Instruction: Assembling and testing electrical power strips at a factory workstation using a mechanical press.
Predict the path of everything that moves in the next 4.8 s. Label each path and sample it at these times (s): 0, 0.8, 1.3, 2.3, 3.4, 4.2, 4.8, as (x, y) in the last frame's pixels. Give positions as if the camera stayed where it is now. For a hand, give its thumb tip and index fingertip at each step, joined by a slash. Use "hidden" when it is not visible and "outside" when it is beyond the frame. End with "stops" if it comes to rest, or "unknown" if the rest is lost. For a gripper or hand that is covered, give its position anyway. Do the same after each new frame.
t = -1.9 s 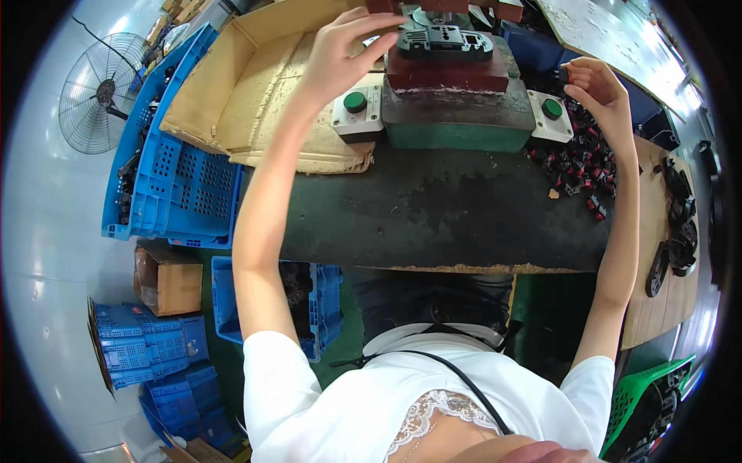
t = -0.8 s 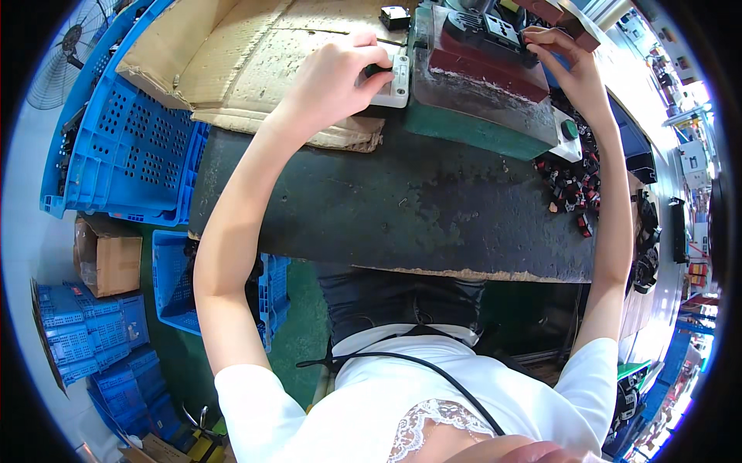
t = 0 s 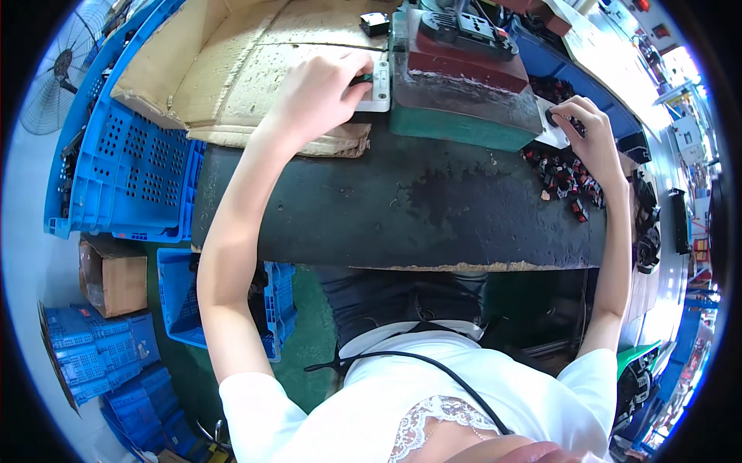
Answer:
black oval power strip housing: (467, 34) (467, 34) (467, 34) hidden (474, 76) (438, 129) (400, 154)
black oval power strip housing: (632, 267) (632, 267) (632, 267) (632, 267) (627, 260) (637, 225) (463, 31)
small red and black rocker switch: (501, 35) (501, 35) (501, 35) hidden (508, 91) (489, 122) (454, 145)
left hand: (367, 84)/(364, 71) (355, 82)/(356, 62) (356, 85)/(354, 69) (364, 82)/(355, 72) (451, 92)/(469, 59) (447, 170)/(416, 120) (403, 203)/(368, 136)
right hand: (561, 118)/(559, 108) (548, 124)/(556, 120) (549, 123)/(554, 121) (555, 126)/(557, 117) (619, 254)/(635, 259) (629, 225)/(647, 224) (479, 57)/(466, 25)

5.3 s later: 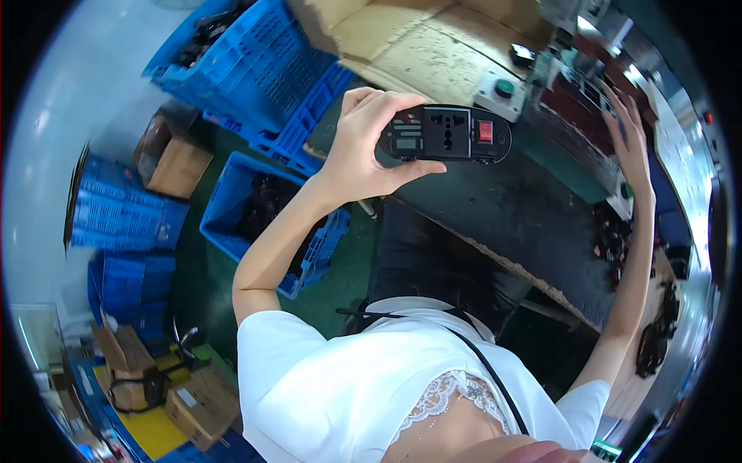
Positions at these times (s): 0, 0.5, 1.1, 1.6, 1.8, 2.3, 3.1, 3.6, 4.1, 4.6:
black oval power strip housing: (445, 133) (232, 167) hidden hidden hidden hidden hidden hidden hidden hidden
black square socket module: (522, 56) (522, 56) (522, 56) (517, 54) (513, 49) (517, 46) (509, 40) (499, 45) (567, 52) (593, 82)
small red and black rocker switch: (485, 132) (248, 146) hidden hidden hidden hidden hidden hidden hidden hidden
left hand: (438, 169)/(425, 104) (242, 186)/(203, 157) (407, 55)/(407, 48) (505, 56)/(517, 44) (510, 59)/(513, 40) (505, 50)/(512, 36) (512, 47)/(506, 29) (497, 53)/(499, 35) (555, 42)/(555, 34) (590, 94)/(586, 69)
right hand: (611, 118)/(609, 93) (647, 187)/(645, 168) (660, 200)/(656, 190) (675, 214)/(672, 210) (670, 214)/(668, 210) (652, 224)/(654, 221) (635, 225)/(642, 229) (636, 223)/(643, 227) (655, 211)/(657, 203) (651, 208)/(653, 203)

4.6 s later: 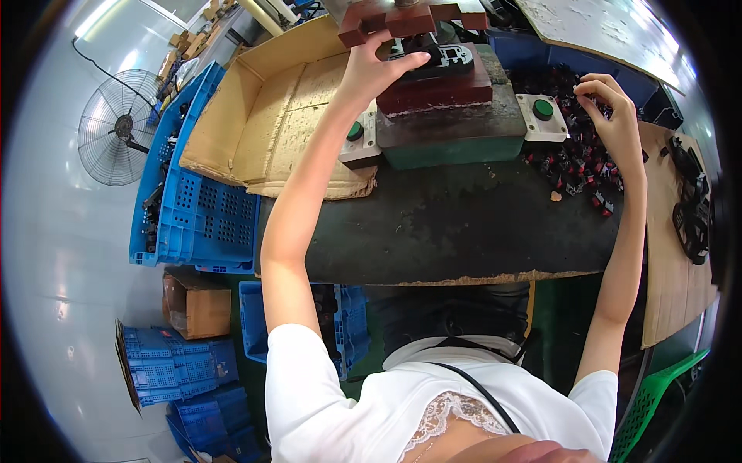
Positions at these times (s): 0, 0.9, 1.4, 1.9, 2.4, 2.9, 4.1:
small red and black rocker switch: (579, 91) (578, 100) (571, 105) (562, 92) (458, 42) (448, 47) (452, 53)
left hand: (426, 58)/(411, 36) (380, 57)/(378, 53) (320, 108)/(338, 126) (362, 137)/(353, 119) (364, 137)/(351, 130) (364, 134)/(351, 130) (373, 146)/(355, 137)
right hand: (584, 96)/(582, 89) (578, 102)/(580, 92) (575, 112)/(575, 98) (569, 102)/(569, 86) (484, 44)/(477, 30) (472, 49)/(468, 41) (558, 123)/(556, 107)

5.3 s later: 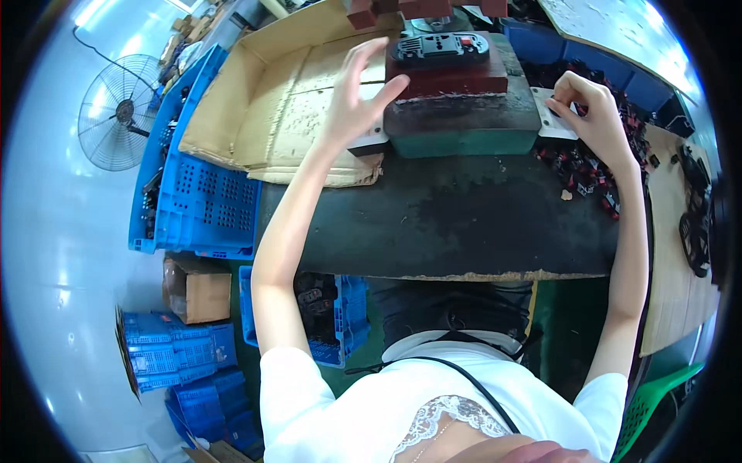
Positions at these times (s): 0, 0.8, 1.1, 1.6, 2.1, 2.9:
black oval power strip housing: (441, 49) (429, 75) (346, 128) (221, 237) (220, 325) (198, 359)
black square socket module: (439, 44) (424, 75) (338, 125) (210, 240) (216, 328) hidden
small red and black rocker switch: (466, 43) (462, 59) (374, 99) (213, 220) (211, 319) hidden
left hand: (406, 83)/(386, 46) (412, 111)/(382, 68) (343, 160)/(309, 125) (236, 260)/(194, 237) (244, 327)/(203, 326) (210, 349)/(185, 365)
right hand: (553, 100)/(565, 98) (553, 103)/(566, 101) (553, 99)/(568, 97) (559, 89)/(570, 90) (553, 81)/(562, 82) (551, 81)/(559, 81)

